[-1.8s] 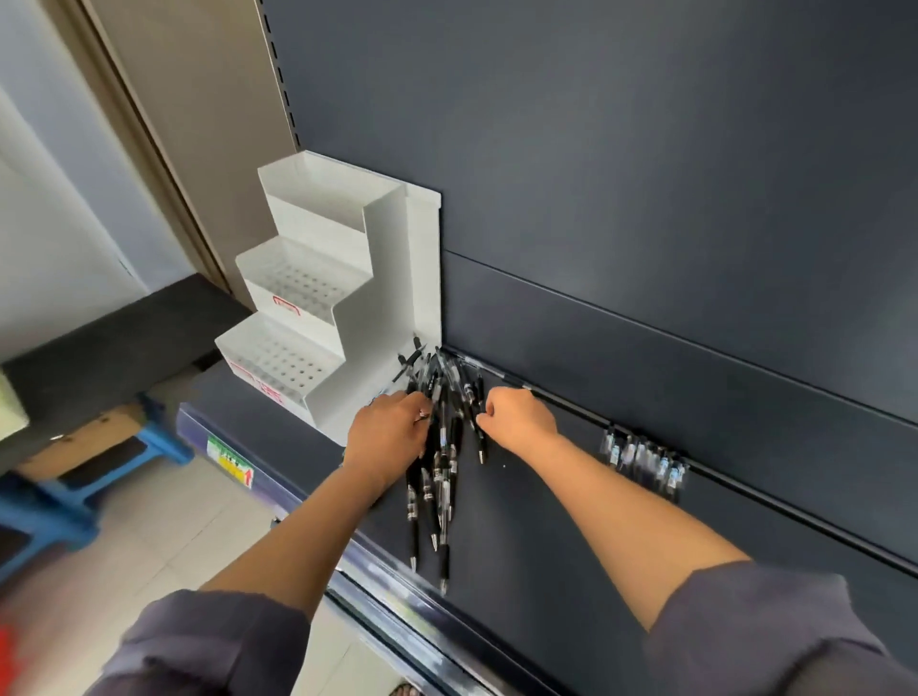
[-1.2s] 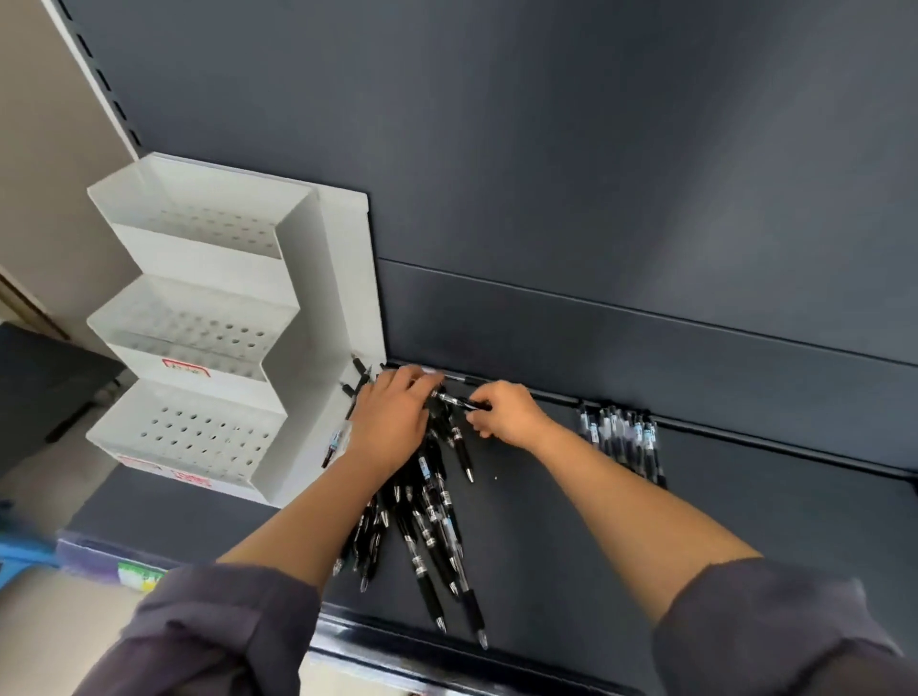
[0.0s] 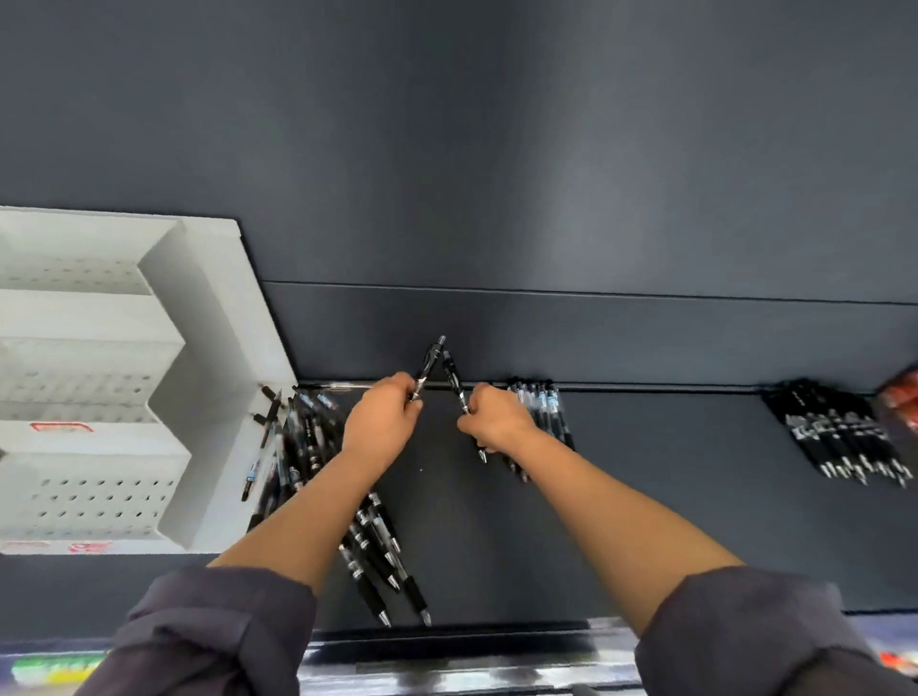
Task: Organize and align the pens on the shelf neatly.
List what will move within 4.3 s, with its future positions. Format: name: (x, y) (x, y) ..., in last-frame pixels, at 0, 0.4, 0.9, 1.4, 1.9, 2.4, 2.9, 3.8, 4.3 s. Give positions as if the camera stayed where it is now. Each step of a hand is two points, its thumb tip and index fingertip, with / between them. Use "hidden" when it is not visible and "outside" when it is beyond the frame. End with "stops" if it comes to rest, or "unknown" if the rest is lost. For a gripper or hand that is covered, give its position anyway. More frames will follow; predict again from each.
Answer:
black pen with silver band: (463, 403) (657, 420) (824, 457) (839, 427) hidden hidden hidden hidden hidden
black pen with silver band: (422, 382) (612, 416) (760, 452) (762, 428) (784, 433) hidden hidden hidden hidden
black pen with silver band: hidden hidden hidden hidden hidden hidden hidden (381, 489) (410, 477)
left hand: (416, 398)/(411, 390) (611, 428)/(606, 420) (762, 462)/(756, 452) (759, 434)/(765, 431) (783, 431)/(776, 430) (762, 414)/(751, 409) (544, 439)/(539, 433) (319, 479)/(323, 477) (373, 468)/(344, 467)
right hand: (461, 421)/(470, 412) (667, 436)/(669, 432) (835, 465)/(829, 464) (832, 430)/(828, 419) (830, 424)/(819, 415) (819, 414)/(809, 399) (580, 420)/(568, 412) (378, 487)/(384, 487) (406, 475)/(420, 471)

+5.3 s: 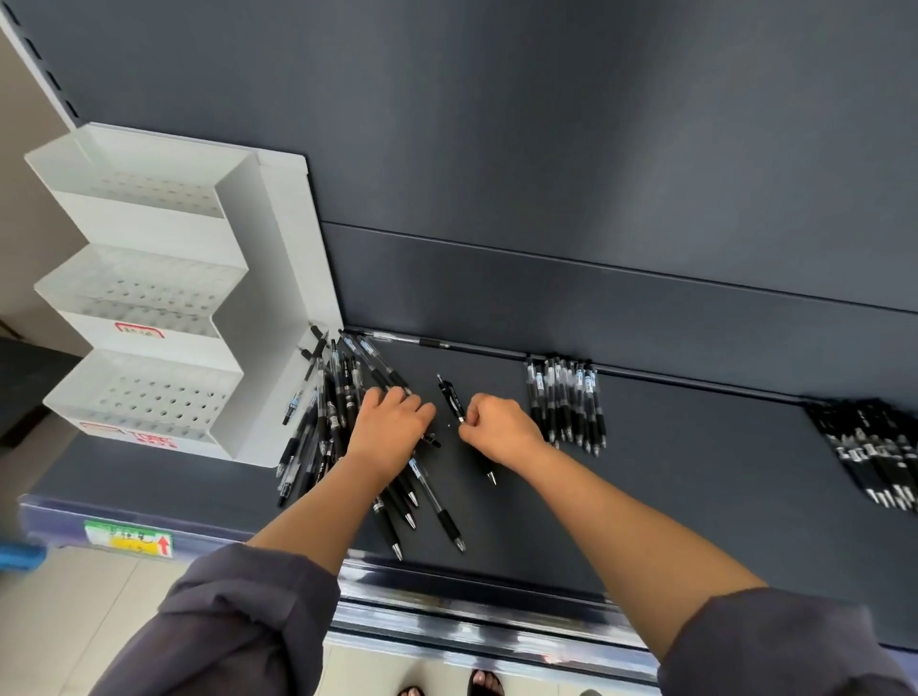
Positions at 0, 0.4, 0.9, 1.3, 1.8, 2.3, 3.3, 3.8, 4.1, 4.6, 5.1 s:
black pen with silver band: (466, 428) (513, 406) (606, 398) (615, 406) (703, 420) outside hidden hidden hidden hidden hidden
clear pen with black grip: (427, 436) (494, 383) (550, 406) (559, 403) hidden hidden hidden hidden hidden hidden hidden
clear pen with black grip: (436, 504) (436, 504) (436, 504) (436, 504) (436, 504) (436, 504) (436, 504) (436, 504) (430, 492) (429, 397) (384, 353)
left hand: (402, 422)/(423, 407) (482, 385)/(484, 375) (562, 382)/(545, 370) (574, 384)/(563, 361) (638, 389)/(633, 383) (800, 404)/(801, 402) (747, 395)/(743, 387) (443, 447)/(444, 437) (367, 479)/(371, 467) (381, 412)/(381, 400) (338, 364)/(344, 355)
right hand: (464, 428)/(469, 427) (512, 403)/(518, 404) (607, 394)/(612, 399) (611, 403)/(615, 406) (703, 414)/(705, 420) outside (837, 399)/(829, 398) (509, 429)/(506, 430) (432, 503)/(438, 486) (443, 423)/(447, 409) (379, 364)/(395, 362)

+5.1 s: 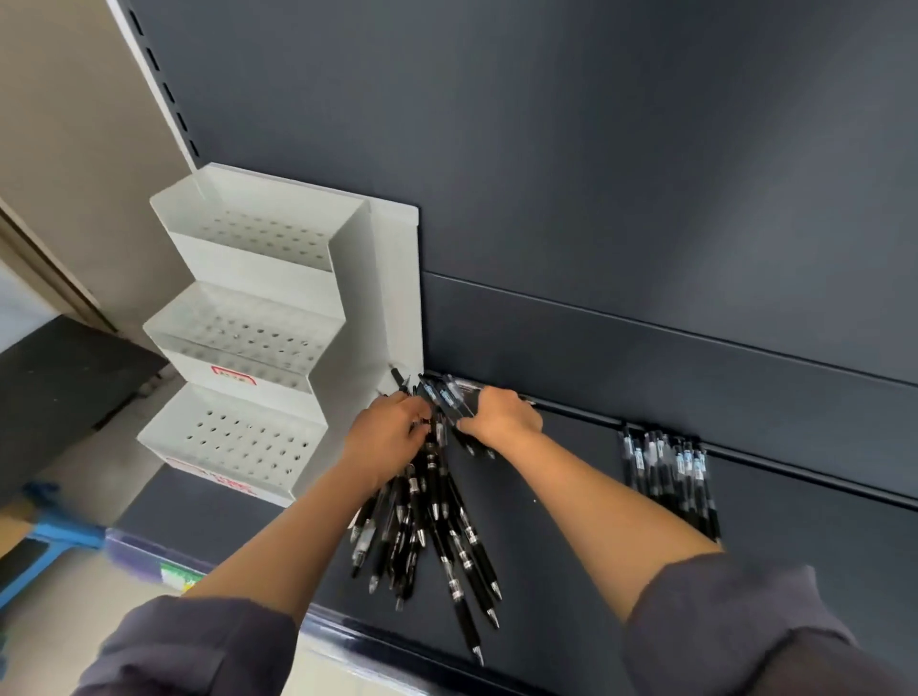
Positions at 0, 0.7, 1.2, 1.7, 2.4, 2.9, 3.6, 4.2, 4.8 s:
clear pen with black grip: (469, 409) (489, 408) (640, 450) (687, 461) hidden hidden hidden hidden hidden
clear pen with black grip: (469, 413) (480, 408) (631, 451) (679, 464) hidden hidden hidden hidden hidden
clear pen with black grip: (448, 416) (472, 400) (584, 451) (615, 475) (615, 475) hidden hidden hidden hidden
clear pen with black grip: (489, 390) (489, 390) (489, 390) (489, 390) (489, 390) (489, 390) (478, 394) (488, 444) (502, 443)
left hand: (421, 419)/(427, 408) (475, 398)/(476, 401) (601, 456)/(597, 447) (633, 479)/(627, 453) (636, 492)/(628, 454) (587, 475)/(583, 442) (455, 416)/(463, 403) (432, 431)/(434, 417) (449, 456)/(427, 454)
right hand: (461, 419)/(479, 419) (468, 420)/(478, 433) (616, 462)/(646, 471) (679, 474)/(693, 482) (746, 526)/(724, 508) (657, 448)/(650, 435) (503, 413)/(499, 393) (530, 435)/(508, 414) (535, 457)/(523, 445)

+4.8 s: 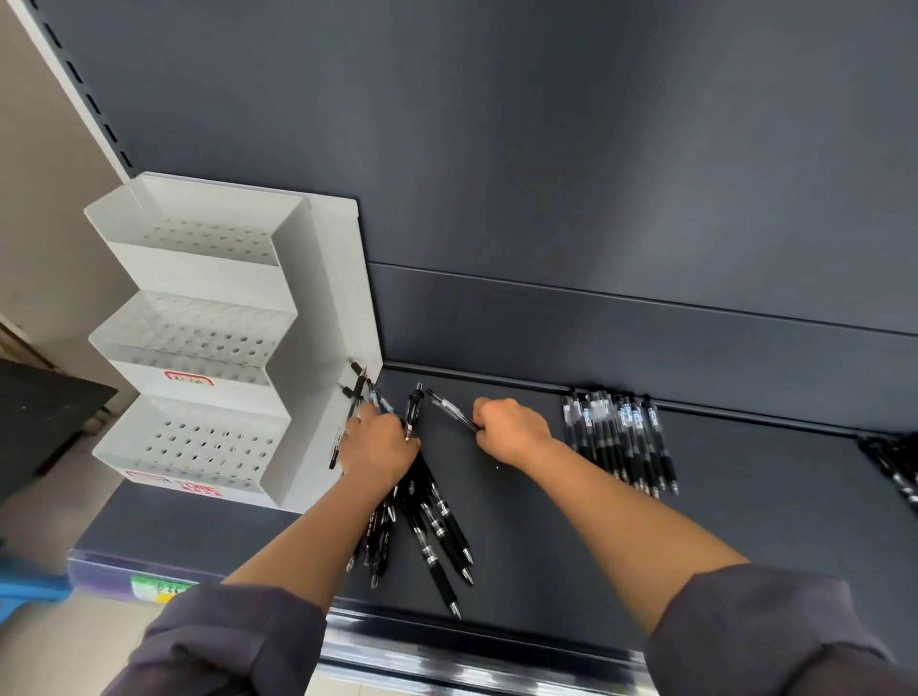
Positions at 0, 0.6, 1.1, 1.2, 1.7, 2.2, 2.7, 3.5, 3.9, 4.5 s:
clear pen with black grip: (463, 420) (495, 401) (608, 413) (612, 417) hidden hidden hidden hidden hidden hidden
black pen with silver band: (410, 423) (439, 401) (529, 417) (526, 419) (465, 416) (378, 412) (497, 407) (654, 416) (828, 481) outside
clear pen with black grip: hidden hidden (417, 426) (417, 426) (414, 425) (412, 424) (551, 408) (674, 446) hidden hidden
left hand: (413, 437)/(392, 439) (445, 409)/(432, 415) (538, 420)/(526, 415) (534, 422)/(522, 417) (471, 419)/(460, 418) (382, 424)/(370, 420) (504, 411)/(495, 401) (660, 427)/(655, 405) (852, 481)/(851, 463) outside
right hand: (493, 428)/(482, 419) (500, 418)/(501, 416) (617, 429)/(616, 427) (627, 435)/(620, 434) (500, 423)/(499, 420) (404, 443)/(423, 443) (549, 415)/(558, 418) (680, 430)/(692, 431) (889, 493)/(890, 489) outside

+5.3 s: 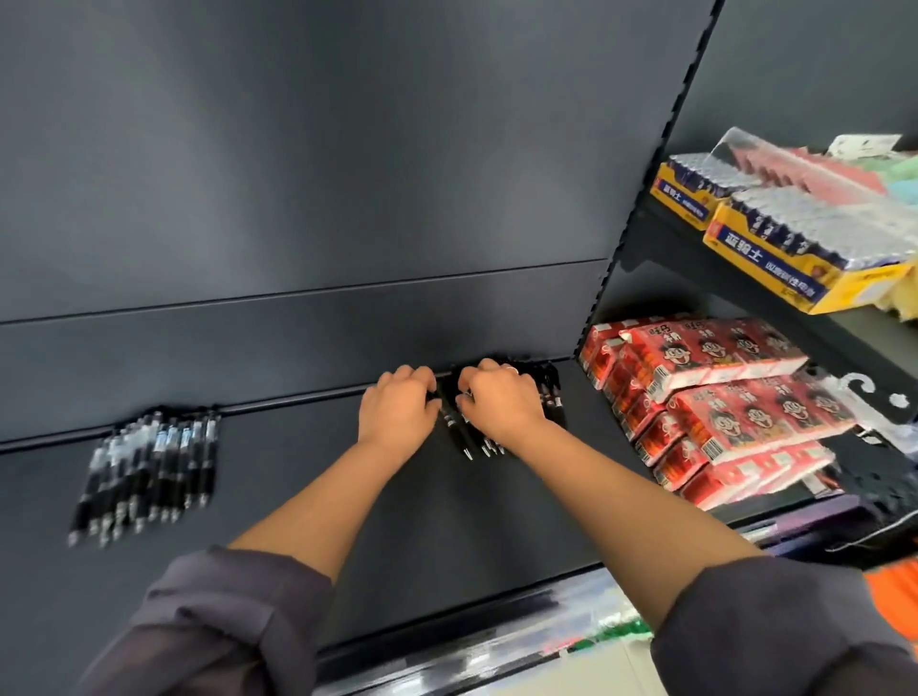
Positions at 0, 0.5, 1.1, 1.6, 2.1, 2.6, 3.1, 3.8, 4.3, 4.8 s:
black pen with silver band: outside outside outside outside outside (24, 493) (305, 427) (499, 403) hidden hidden
black pen with silver band: outside outside outside outside outside outside (243, 457) (445, 419) (463, 413) hidden
left hand: (436, 393)/(429, 382) (144, 491)/(151, 483) outside outside outside outside (239, 465)/(236, 448) (448, 416)/(444, 417) (457, 416)/(459, 411) (363, 395)/(363, 394)
right hand: (458, 392)/(462, 382) (194, 484)/(213, 470) outside outside outside (30, 517)/(59, 499) (320, 448)/(323, 442) (498, 401)/(505, 398) (498, 401)/(503, 398) (404, 388)/(413, 372)

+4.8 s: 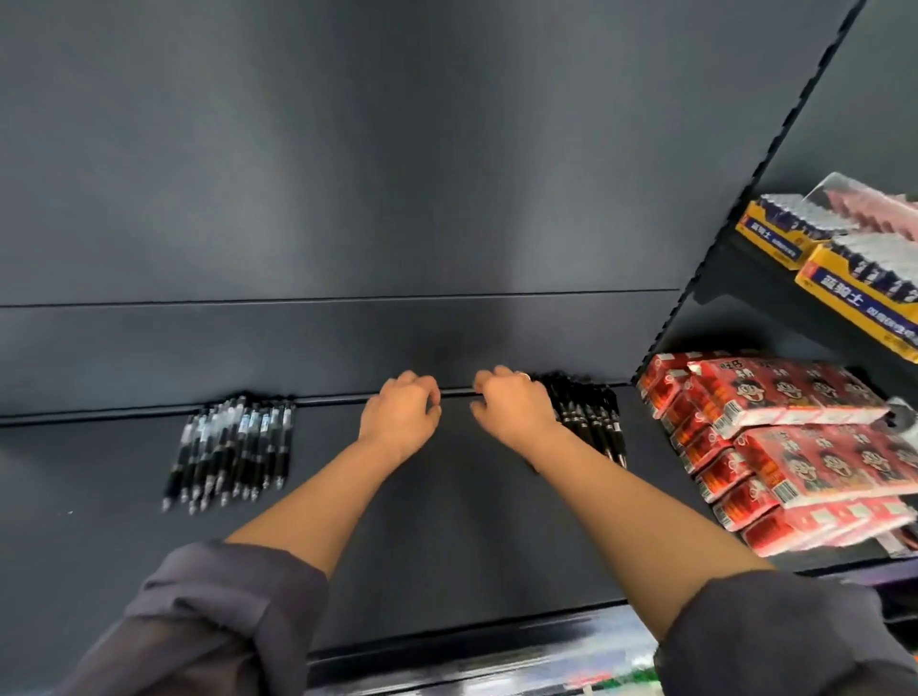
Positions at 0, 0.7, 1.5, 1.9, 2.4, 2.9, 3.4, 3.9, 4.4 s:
clear pen with black grip: hidden hidden hidden hidden outside outside (53, 443) (182, 447) (187, 451)
clear pen with black grip: hidden hidden hidden hidden hidden outside (101, 436) (257, 436) (274, 442)
left hand: (436, 401)/(434, 399) outside outside outside outside outside (43, 455)/(44, 459) (178, 447)/(173, 454) (188, 451)/(177, 443)
right hand: (473, 397)/(480, 383) (19, 525)/(38, 515) outside outside outside outside (100, 454)/(105, 458) (272, 448)/(263, 448) (275, 439)/(286, 434)

